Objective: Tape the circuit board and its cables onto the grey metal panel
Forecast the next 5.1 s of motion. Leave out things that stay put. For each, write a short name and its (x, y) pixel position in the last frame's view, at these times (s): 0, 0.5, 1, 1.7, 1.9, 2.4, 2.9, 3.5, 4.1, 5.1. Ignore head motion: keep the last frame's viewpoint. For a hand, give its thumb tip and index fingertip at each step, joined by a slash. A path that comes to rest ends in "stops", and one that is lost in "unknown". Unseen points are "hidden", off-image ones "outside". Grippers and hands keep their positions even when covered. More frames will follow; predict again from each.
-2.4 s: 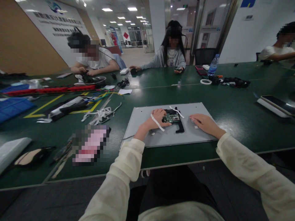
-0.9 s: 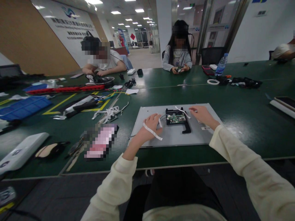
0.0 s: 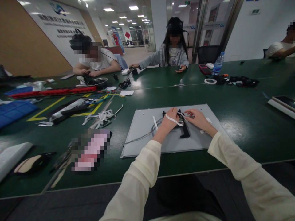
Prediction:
white tape strip: (174, 120) (174, 120) (173, 120) (174, 120) (174, 120) (174, 120) (174, 120) (167, 117) (144, 137) (143, 136)
left hand: (176, 115)/(178, 110) (176, 116)/(178, 110) (176, 116)/(177, 108) (176, 116)/(175, 105) (176, 116)/(177, 107) (176, 116)/(178, 111) (177, 116)/(178, 112) (174, 113)/(173, 104) (153, 132)/(153, 121) (151, 130)/(155, 127)
right hand: (186, 118)/(185, 114) (185, 116)/(185, 115) (181, 112)/(182, 114) (181, 112)/(181, 112) (181, 113)/(182, 110) (185, 114)/(184, 111) (187, 116)/(188, 112) (189, 116)/(190, 111) (183, 116)/(180, 111) (160, 126)/(158, 124)

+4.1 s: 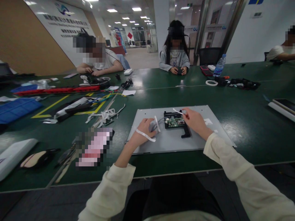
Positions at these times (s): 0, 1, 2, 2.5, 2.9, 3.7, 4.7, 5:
white tape strip: (146, 136) (145, 135) (147, 135) (147, 137) (148, 135) (155, 129) (183, 128) (186, 128)
left hand: (155, 131)/(155, 120) (153, 129)/(156, 126) (153, 129)/(156, 126) (154, 130)/(159, 122) (157, 127)/(159, 122) unknown
right hand: (184, 116)/(182, 111) (162, 125)/(159, 124) (157, 133)/(149, 127) (157, 134)/(153, 129) (156, 147)/(151, 131) (164, 133)/(163, 134) (190, 126)/(190, 128) (192, 126)/(191, 127)

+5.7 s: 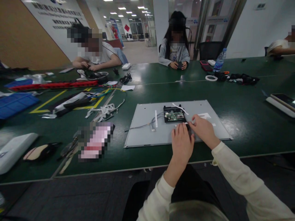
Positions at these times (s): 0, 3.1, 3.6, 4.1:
circuit board in black bracket with cables: (174, 115) hidden (228, 85) (201, 91)
white tape strip: (156, 119) hidden hidden (184, 86)
left hand: (192, 135)/(186, 124) (162, 112)/(163, 113) (163, 112)/(164, 114) (157, 105)/(158, 102)

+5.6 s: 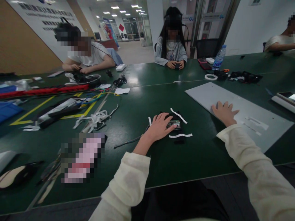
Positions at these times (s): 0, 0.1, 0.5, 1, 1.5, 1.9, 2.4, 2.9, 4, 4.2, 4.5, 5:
grey metal panel: (235, 113) (235, 113) (230, 113) (220, 112) (211, 116) (190, 123) (179, 124) (173, 128) stops
circuit board in black bracket with cables: (171, 125) (170, 125) (171, 126) (172, 127) (168, 116) (168, 115) (168, 117) (176, 121) (178, 122) stops
white tape strip: (181, 136) (180, 135) (181, 135) (181, 137) (179, 129) (178, 126) (179, 128) (185, 130) stops
white tape strip: (179, 115) (179, 116) (178, 116) (179, 117) (175, 104) (173, 102) (173, 105) (180, 110) (182, 113) stops
white tape strip: (150, 122) (150, 122) (150, 121) (150, 122) (143, 115) (141, 114) (142, 117) (152, 120) (154, 121) stops
left hand: (175, 127)/(174, 117) (176, 128)/(174, 117) (176, 132)/(173, 117) (177, 134)/(175, 118) (173, 125)/(169, 105) (171, 123)/(167, 103) (173, 125)/(168, 106) (181, 128)/(175, 111) (178, 112)/(178, 108) (178, 113)/(180, 109) (177, 114)/(179, 112) (177, 115)/(179, 113)
right hand: (213, 105)/(218, 104) (213, 105)/(218, 104) (208, 107)/(214, 104) (202, 110)/(206, 105) (193, 117)/(196, 109) (180, 136)/(177, 122) (204, 117)/(204, 110) (198, 119)/(198, 111) (193, 115)/(190, 110) (187, 115)/(182, 112) (187, 120)/(180, 113) (189, 124)/(183, 117)

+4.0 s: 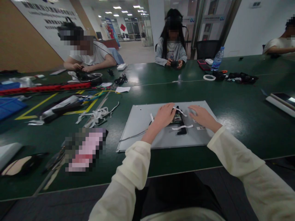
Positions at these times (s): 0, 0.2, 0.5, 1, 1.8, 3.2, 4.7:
left hand: (175, 110)/(175, 105) (175, 110)/(177, 107) (175, 112)/(177, 110) (175, 112)/(176, 110) (175, 112)/(175, 110) (174, 108)/(176, 108) (186, 139)/(183, 129)
right hand: (189, 113)/(187, 108) (184, 113)/(180, 109) (183, 117)/(177, 111) (185, 121)/(180, 114) (189, 123)/(183, 117) (190, 120)/(185, 118) (190, 137)/(186, 128)

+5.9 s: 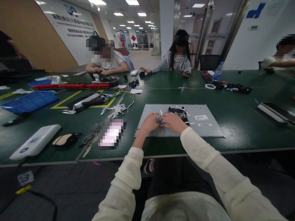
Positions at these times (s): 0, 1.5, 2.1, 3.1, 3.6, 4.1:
white tape strip: (161, 115) (162, 115) (165, 107) (160, 115) (160, 116) hidden
left hand: (159, 123)/(160, 116) (157, 120)/(161, 119) (157, 120)/(160, 117) (158, 120)/(161, 115) (161, 118)/(161, 113) (164, 111)/(162, 103)
right hand: (164, 124)/(162, 120) (165, 122)/(165, 123) (170, 111)/(167, 111) (164, 124)/(162, 123) (163, 136)/(162, 125) (178, 137)/(171, 125)

